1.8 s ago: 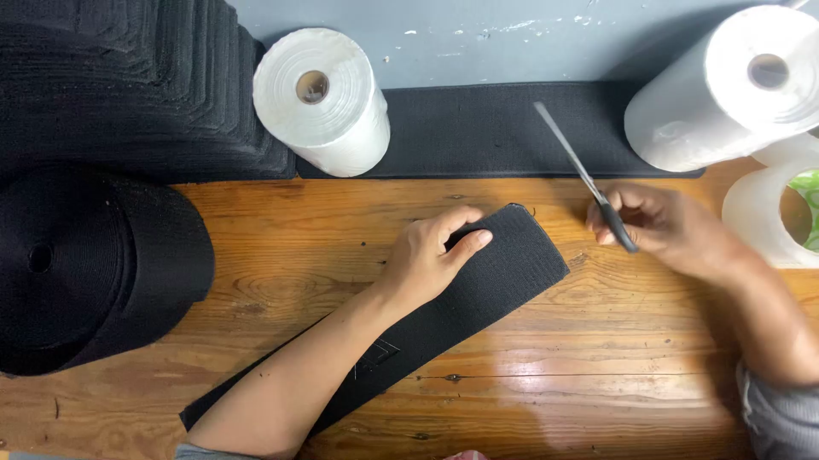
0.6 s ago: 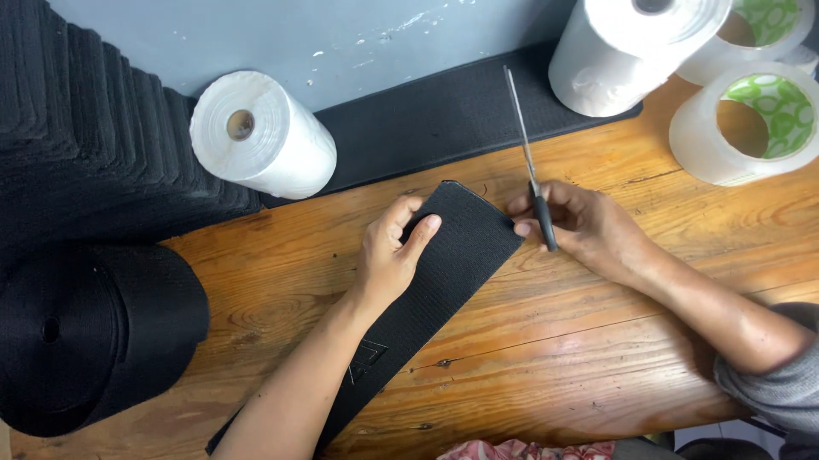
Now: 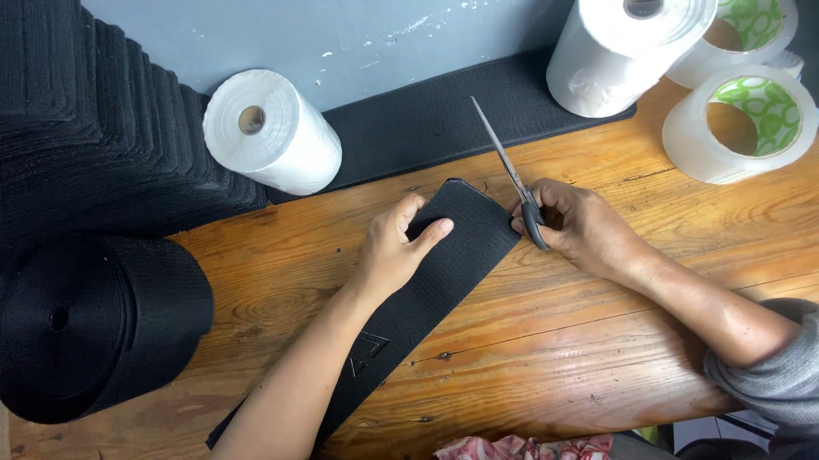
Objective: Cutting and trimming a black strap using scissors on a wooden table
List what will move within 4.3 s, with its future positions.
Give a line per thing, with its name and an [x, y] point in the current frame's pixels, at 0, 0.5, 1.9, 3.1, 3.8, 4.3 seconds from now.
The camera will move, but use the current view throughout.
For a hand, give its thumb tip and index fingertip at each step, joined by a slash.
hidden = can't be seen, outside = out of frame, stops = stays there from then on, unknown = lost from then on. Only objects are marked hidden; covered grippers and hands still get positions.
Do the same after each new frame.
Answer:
black-handled scissors: [517, 184] [542, 190] [546, 241] [554, 256] [574, 256] [567, 260]
right hand: [506, 225]/[519, 221] [544, 233]/[555, 236] [561, 279]/[563, 300] [569, 298]/[581, 315] [603, 290]/[617, 316] [593, 293]/[603, 326]

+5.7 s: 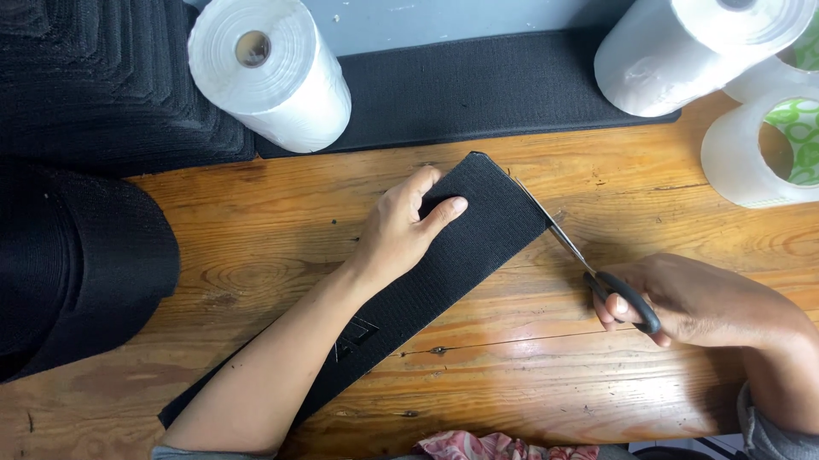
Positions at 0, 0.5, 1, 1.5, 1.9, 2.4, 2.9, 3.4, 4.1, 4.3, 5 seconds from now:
right hand: [602, 304]/[617, 331] [599, 308]/[612, 329] [601, 313]/[612, 326] [597, 306]/[619, 324] [591, 307]/[630, 316] [592, 302]/[616, 313] [588, 302]/[621, 313] [590, 305]/[619, 310] [590, 306]/[598, 314] [591, 301]/[595, 312] [602, 297]/[606, 306]

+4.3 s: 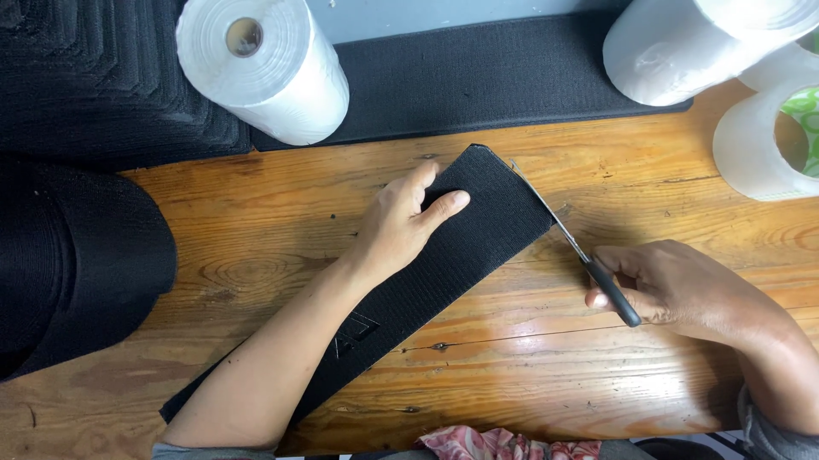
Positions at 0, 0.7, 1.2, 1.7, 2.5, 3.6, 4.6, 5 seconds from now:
left hand: [464, 194]/[447, 199] [463, 196]/[453, 192] [461, 195]/[459, 185] [465, 196]/[454, 194] [462, 197]/[454, 186] [461, 195]/[455, 189] [462, 197]/[448, 197] [461, 197]/[467, 170]
right hand: [596, 297]/[600, 308] [607, 293]/[612, 302] [613, 312]/[625, 311] [607, 295]/[613, 309] [603, 298]/[616, 307] [597, 298]/[610, 302] [596, 282]/[605, 298] [603, 289]/[609, 300]

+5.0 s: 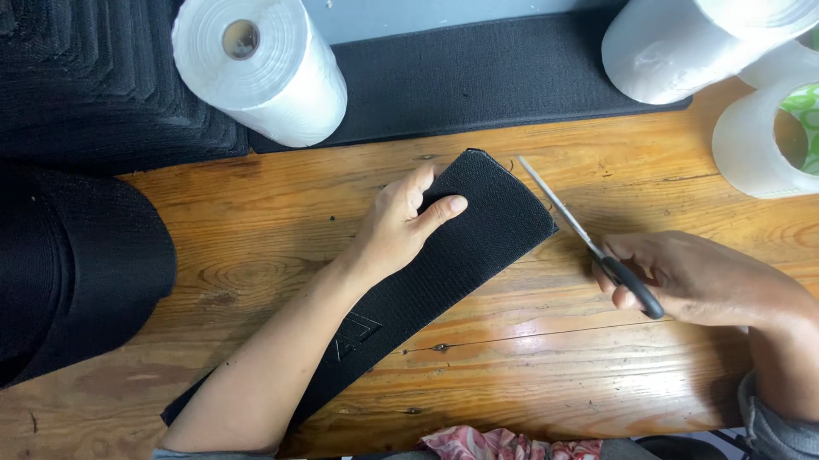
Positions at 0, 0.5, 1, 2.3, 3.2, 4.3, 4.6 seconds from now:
black-handled scissors: [590, 244] [574, 241] [596, 235] [574, 241] [579, 240] [585, 238] [584, 228]
left hand: [462, 197]/[467, 171] [463, 198]/[460, 190] [461, 197]/[464, 183] [462, 199]/[461, 187] [460, 199]/[465, 179] [463, 203]/[468, 174] [464, 203]/[465, 184]
right hand: [604, 288]/[610, 299] [598, 285]/[599, 299] [613, 284]/[609, 297] [591, 290]/[614, 303] [598, 285]/[598, 301] [608, 276]/[610, 296] [607, 268]/[616, 293]

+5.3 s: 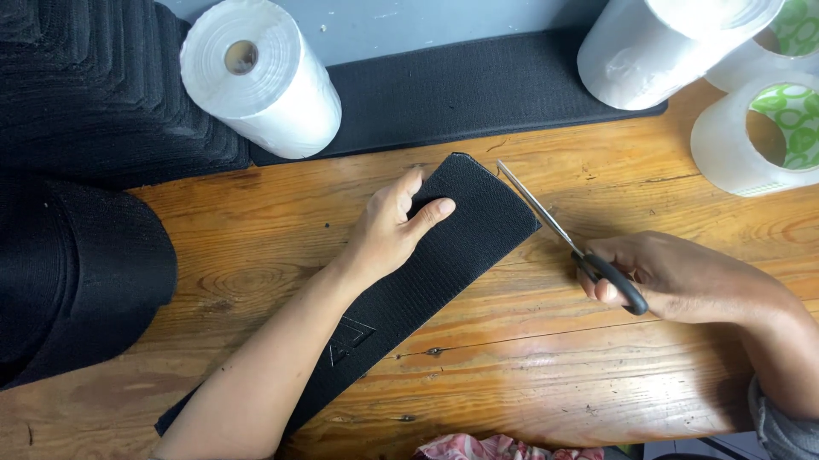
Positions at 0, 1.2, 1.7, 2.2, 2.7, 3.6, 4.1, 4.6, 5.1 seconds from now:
black strap with stitched logo: [388, 307] [387, 307] [388, 309] [383, 311] [365, 284] [359, 286] stops
black-handled scissors: [571, 244] [581, 231] [562, 248] [551, 215] [514, 141] [520, 194] [509, 205] stops
left hand: [450, 199]/[452, 184] [450, 199]/[451, 189] [452, 200]/[452, 188] [450, 204]/[433, 199] [412, 172]/[397, 160] [402, 163]/[388, 160] [391, 158]/[381, 158] stops
right hand: [587, 285]/[599, 304] [600, 278]/[585, 290] [583, 294]/[574, 312] [547, 262]/[546, 281] [475, 195]/[490, 201] [508, 228]/[502, 250] [496, 250]/[512, 254] stops

